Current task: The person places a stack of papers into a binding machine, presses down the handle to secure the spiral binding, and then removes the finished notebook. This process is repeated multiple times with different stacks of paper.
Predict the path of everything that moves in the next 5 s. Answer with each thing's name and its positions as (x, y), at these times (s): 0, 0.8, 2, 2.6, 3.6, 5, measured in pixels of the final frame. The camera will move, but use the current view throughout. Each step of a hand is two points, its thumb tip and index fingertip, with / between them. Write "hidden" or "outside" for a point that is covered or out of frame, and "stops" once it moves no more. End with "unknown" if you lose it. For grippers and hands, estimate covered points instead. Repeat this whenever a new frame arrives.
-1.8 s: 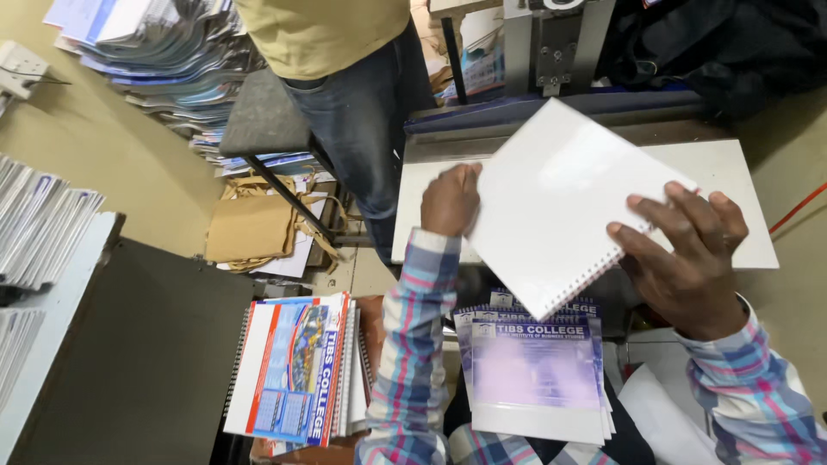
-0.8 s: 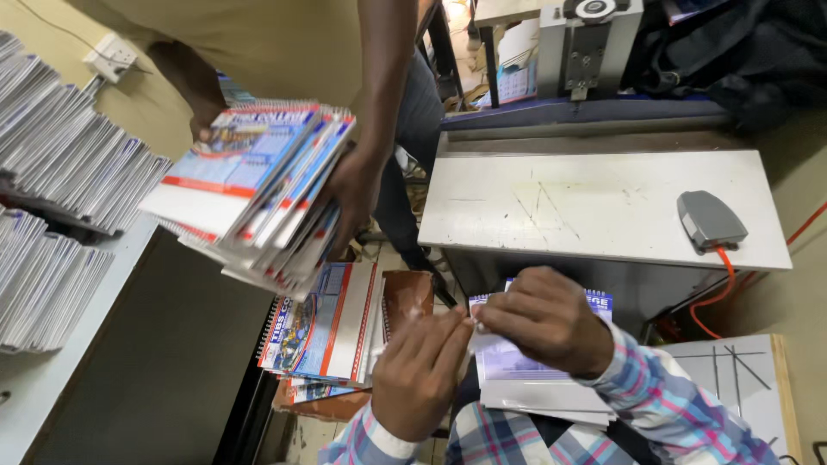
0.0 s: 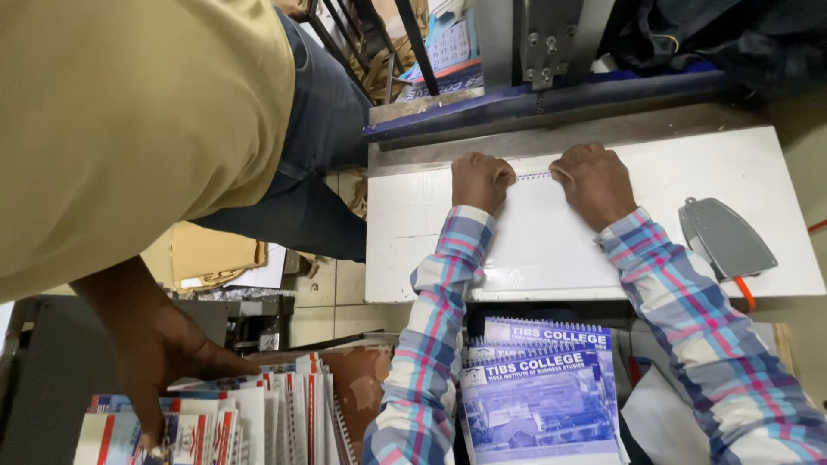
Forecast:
spiral-bound desk calendar: (543, 232) (532, 168) (537, 163) (555, 144) (554, 397) (548, 397)
spiral-bound desk calendar: hidden (144, 423) (144, 423) (144, 423) outside (544, 264)
left hand: (507, 178)/(510, 178) (510, 145)/(504, 122) (528, 216)/(525, 197) (531, 148)/(508, 149) outside (502, 219)/(496, 217)
right hand: (554, 174)/(554, 171) (537, 131)/(549, 119) (676, 216)/(689, 185) (639, 270)/(650, 223) (529, 430)/(502, 386) (561, 213)/(559, 204)

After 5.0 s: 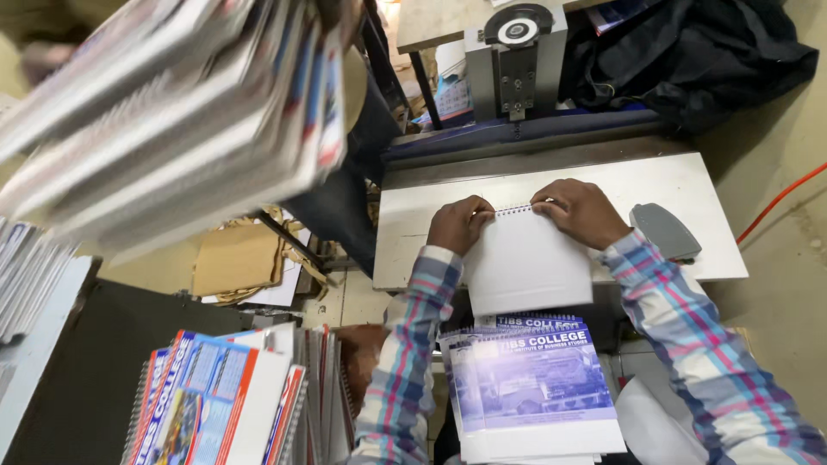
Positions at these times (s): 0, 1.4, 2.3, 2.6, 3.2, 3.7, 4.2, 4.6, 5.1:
spiral-bound desk calendar: (527, 261) (511, 191) (522, 185) (521, 187) (530, 186) (515, 349) (513, 387) stops
spiral-bound desk calendar: hidden (118, 375) (118, 375) (118, 375) (118, 375) (118, 375) (166, 410) (151, 405) (398, 286)
left hand: (489, 214)/(485, 213) (513, 218)/(505, 190) (512, 221)/(515, 201) (511, 223)/(515, 203) (478, 132)/(468, 139) (421, 375)/(418, 347) (210, 462)/outside outside outside
right hand: (533, 208)/(532, 202) (519, 165)/(524, 145) (645, 213)/(657, 194) (644, 214)/(656, 193) (578, 241)/(588, 195) (569, 346)/(550, 312) (376, 438)/(342, 417) outside/(230, 456) (502, 418)/(495, 395)

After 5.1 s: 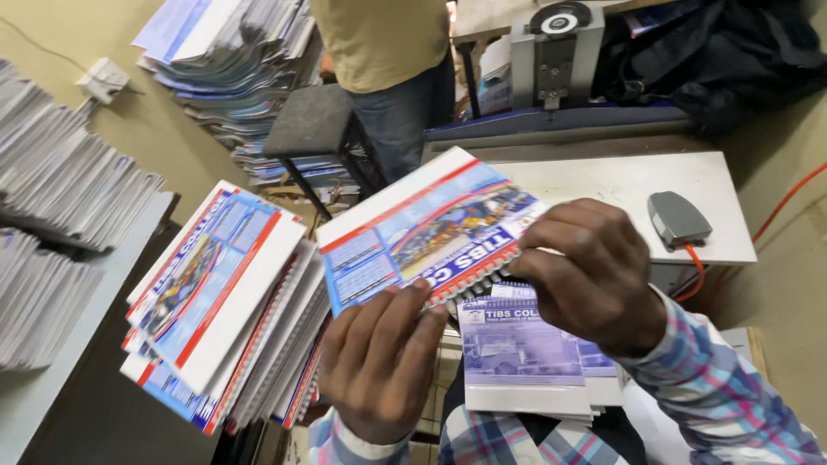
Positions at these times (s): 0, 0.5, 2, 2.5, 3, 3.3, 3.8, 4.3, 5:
spiral-bound desk calendar: (433, 232) (545, 243) (543, 182) (544, 183) (547, 174) (553, 156) (555, 257) (534, 342) (532, 351)
spiral-bound desk calendar: (213, 284) (213, 284) (213, 284) (213, 284) (213, 284) (213, 284) (213, 284) (225, 290) (506, 189)
left hand: (438, 317)/(439, 311) (523, 185)/(523, 183) (534, 209)/(536, 191) (532, 206)/(535, 189) (533, 200)/(534, 184) (531, 109)/(517, 120) (473, 216)/(468, 215) (286, 286)/(276, 282) (483, 193)/(433, 157)
right hand: (520, 271)/(515, 265) (562, 181)/(565, 181) (542, 176)/(552, 159) (649, 206)/(657, 187) (643, 205)/(661, 183) (605, 216)/(612, 180) (598, 243)/(586, 234) (489, 318)/(477, 290) (559, 187)/(567, 176)

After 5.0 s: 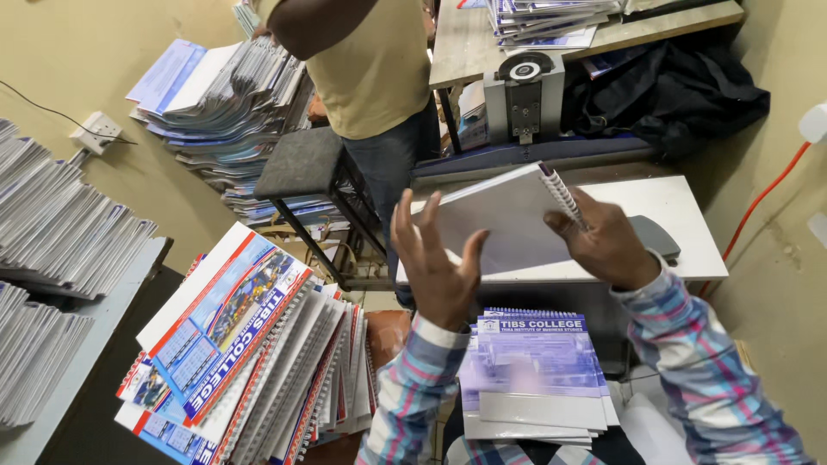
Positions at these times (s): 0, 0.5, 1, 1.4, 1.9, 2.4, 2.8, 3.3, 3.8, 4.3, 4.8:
spiral-bound desk calendar: (498, 220) (550, 242) (547, 258) (534, 221) (527, 221) (536, 209) (535, 210) (535, 202) (572, 282) (579, 333) (585, 312)
left hand: (477, 225)/(431, 195) (517, 202)/(513, 196) (514, 220)/(520, 216) (511, 190)/(511, 177) (528, 222)/(514, 200) (531, 234)/(524, 210) (532, 234)/(524, 211) (510, 182)/(503, 183) (461, 203)/(463, 228) (538, 337)/(550, 353) (494, 352)/(494, 382)
right hand: (546, 216)/(553, 206) (555, 188)/(554, 184) (548, 201)/(551, 202) (532, 175)/(541, 175) (527, 183)/(531, 169) (625, 225)/(627, 211) (633, 227)/(638, 210) (590, 241)/(595, 201) (560, 361)/(559, 301) (543, 324)/(539, 266) (561, 258)/(564, 232)

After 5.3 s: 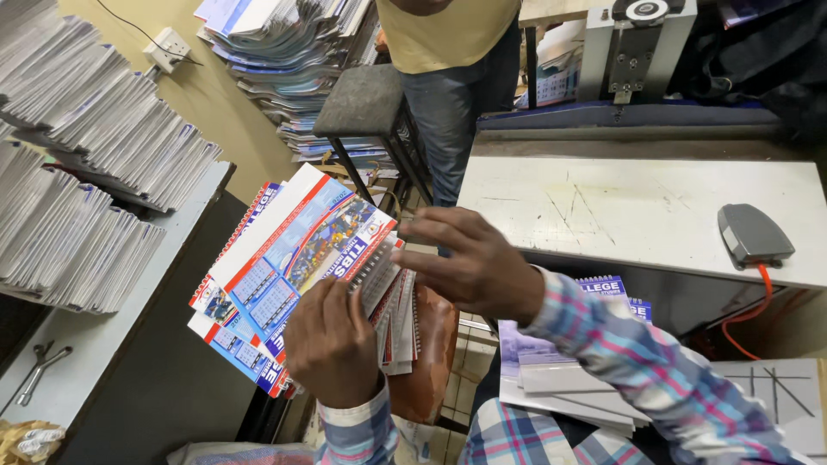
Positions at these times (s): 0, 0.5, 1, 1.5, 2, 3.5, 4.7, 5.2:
spiral-bound desk calendar: (301, 258) (358, 243) (611, 231) (609, 198) (604, 190) (613, 171) (578, 342) (585, 347)
spiral-bound desk calendar: hidden (259, 258) (259, 258) (259, 258) (259, 258) (259, 258) (259, 285) (533, 198)
left hand: (350, 282)/(339, 282) (372, 318)/(372, 314) (589, 174)/(588, 171) (595, 158)/(598, 147) (599, 154)/(594, 137) (593, 196)/(600, 179) (353, 228)/(365, 228) (455, 270)/(415, 205)
right hand: (418, 279)/(403, 260) (439, 271)/(430, 260) (645, 172)/(647, 168) (642, 144)/(644, 151) (614, 151)/(620, 140) (710, 209)/(733, 189) (535, 297)/(521, 273) (656, 198)/(648, 180)

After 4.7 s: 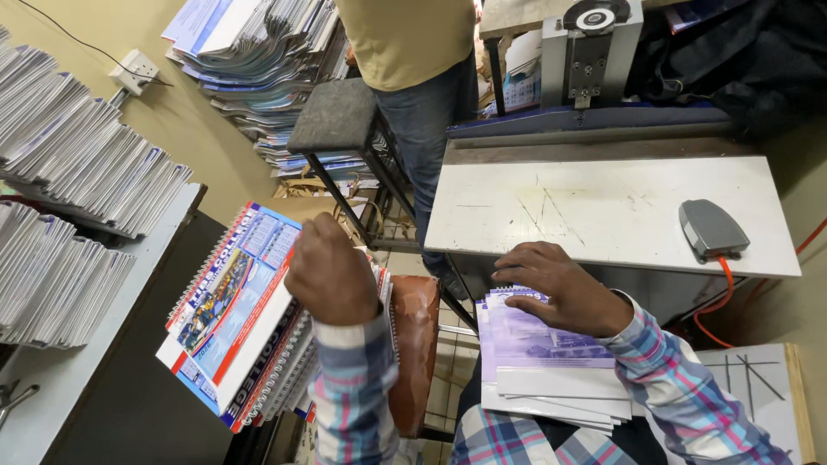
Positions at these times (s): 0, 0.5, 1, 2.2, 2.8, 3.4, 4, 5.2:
spiral-bound desk calendar: (235, 304) (501, 205) (574, 233) (575, 182) (576, 182) (578, 173) (578, 164) hidden
spiral-bound desk calendar: hidden (236, 296) (236, 296) (236, 296) (236, 296) (236, 296) (236, 296) (403, 279)
left hand: (324, 243)/(335, 242) (413, 283)/(378, 220) (544, 177)/(542, 171) (566, 160)/(559, 143) (577, 212)/(577, 192) (569, 206)/(572, 194) (560, 149)/(560, 154) (470, 342)/(472, 307)
right hand: (507, 302)/(493, 279) (611, 202)/(604, 185) (598, 181)/(593, 177) (576, 150)/(589, 141) (571, 162)/(588, 144) (679, 204)/(704, 192) (643, 220)/(665, 179) (476, 314)/(465, 303)

